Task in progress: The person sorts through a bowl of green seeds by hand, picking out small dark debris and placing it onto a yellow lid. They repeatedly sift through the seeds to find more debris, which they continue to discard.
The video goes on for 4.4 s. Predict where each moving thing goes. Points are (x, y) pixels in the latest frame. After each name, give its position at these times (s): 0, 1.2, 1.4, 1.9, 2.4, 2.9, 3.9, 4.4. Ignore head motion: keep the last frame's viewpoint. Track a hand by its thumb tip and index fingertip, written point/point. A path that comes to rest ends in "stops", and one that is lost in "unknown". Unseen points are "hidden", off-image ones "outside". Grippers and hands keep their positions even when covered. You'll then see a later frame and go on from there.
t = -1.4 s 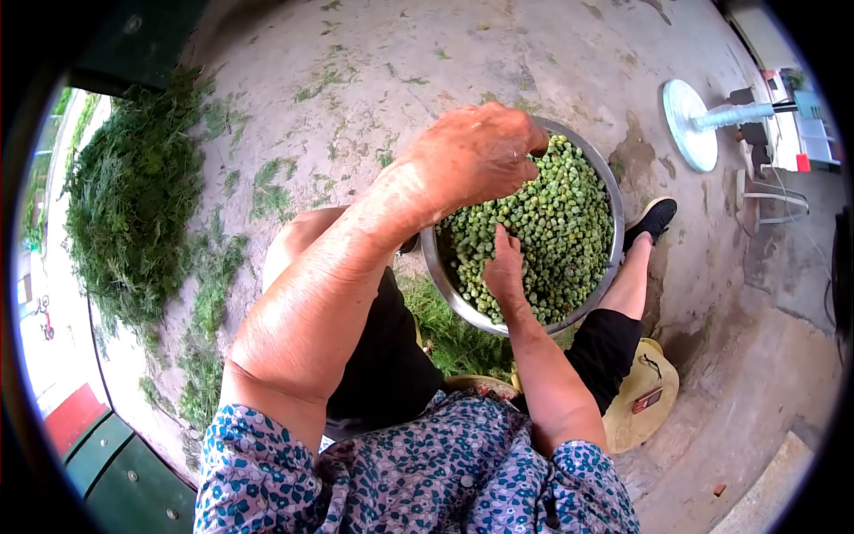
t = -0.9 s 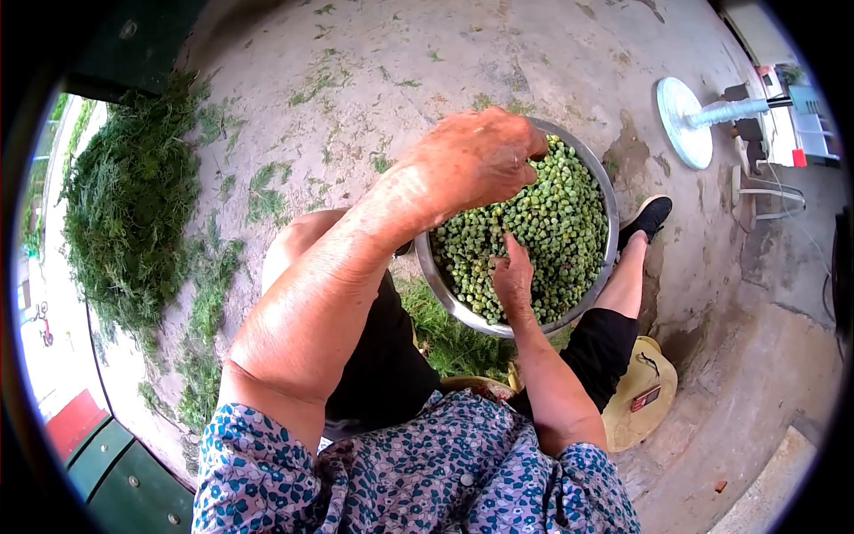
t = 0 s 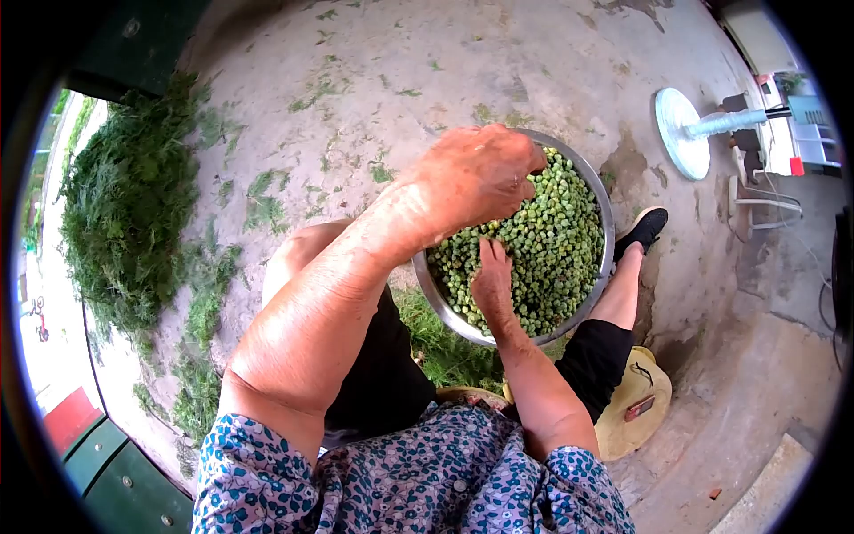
left hand: (521, 185)/(529, 162) (511, 192)/(517, 174) (506, 220)/(507, 198) (408, 196)/(409, 182) (442, 212)/(431, 196) (422, 198)/(413, 186) (445, 196)/(441, 191) (440, 196)/(434, 187)
right hand: (483, 274)/(483, 239) (529, 329)/(528, 314) (520, 346)/(518, 335) (519, 350)/(517, 341) (518, 357)/(515, 340) (519, 361)/(514, 341) (515, 366)/(510, 355) (511, 353)/(505, 342)

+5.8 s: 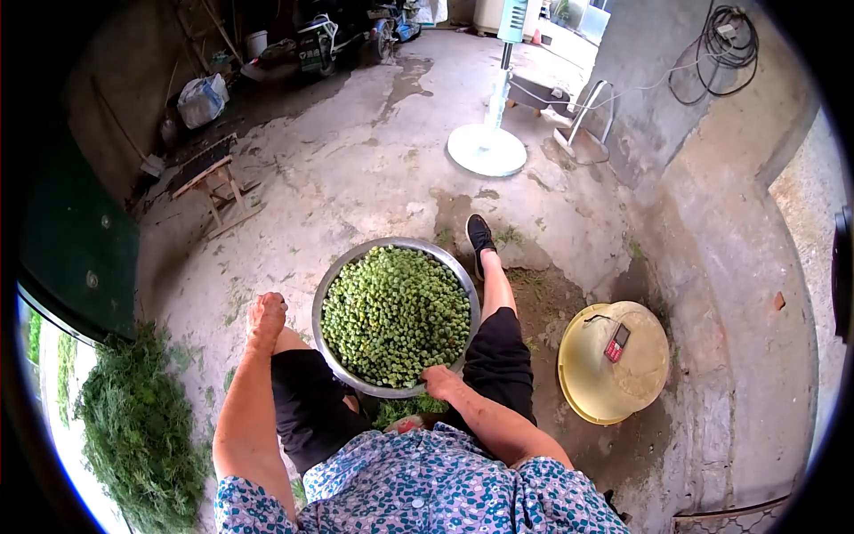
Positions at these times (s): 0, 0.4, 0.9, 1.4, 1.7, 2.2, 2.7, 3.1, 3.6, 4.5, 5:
left hand: (283, 306)/(281, 307) (283, 304)/(282, 307) (270, 306)/(267, 301) (267, 233)/(272, 231) (272, 231)/(272, 228) (270, 220)/(272, 221) (280, 220)/(282, 221) (284, 223)/(284, 221) (287, 225)/(288, 220) stops
right hand: (430, 384)/(424, 380) (430, 384)/(424, 379) (427, 386)/(420, 382) (411, 367)/(404, 351) (394, 322)/(386, 303) (396, 333)/(399, 330) (393, 335)/(394, 328) (390, 337)/(391, 330) (387, 345)/(387, 336) (372, 400)/(364, 399) (383, 349)/(379, 336)

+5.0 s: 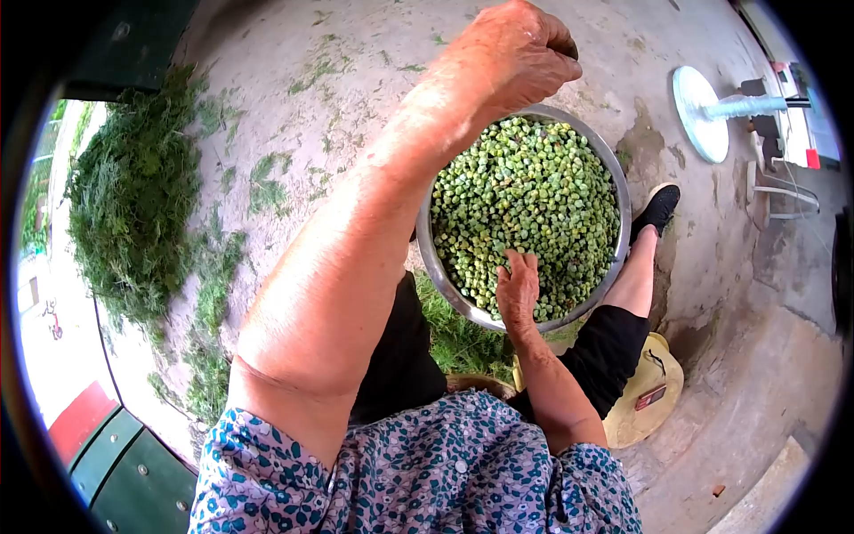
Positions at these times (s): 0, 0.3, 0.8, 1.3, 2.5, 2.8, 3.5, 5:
small dark debris piece: hidden hidden hidden (509, 260) (494, 277) hidden hidden hidden
left hand: (580, 65)/(574, 62) (581, 67)/(574, 67) (572, 76)/(569, 63) (569, 74)/(566, 64) (575, 80)/(570, 65) (573, 81)/(569, 66) (590, 90)/(578, 72) (587, 99)/(577, 82)
right hand: (503, 270)/(510, 252) (499, 264)/(489, 254) (494, 261)/(492, 260) (500, 261)/(498, 261) (492, 277)/(488, 274) (439, 320)/(431, 311) (506, 269)/(517, 241) (529, 257)/(526, 257)

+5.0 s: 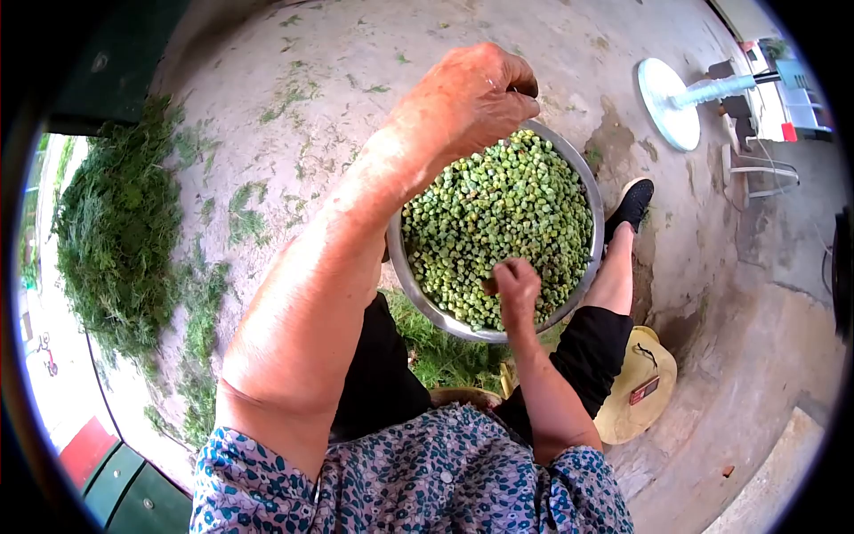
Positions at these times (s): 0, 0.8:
left hand: (529, 105)/(520, 90) (543, 104)/(533, 101)
right hand: (500, 266)/(497, 266) (482, 317)/(507, 301)

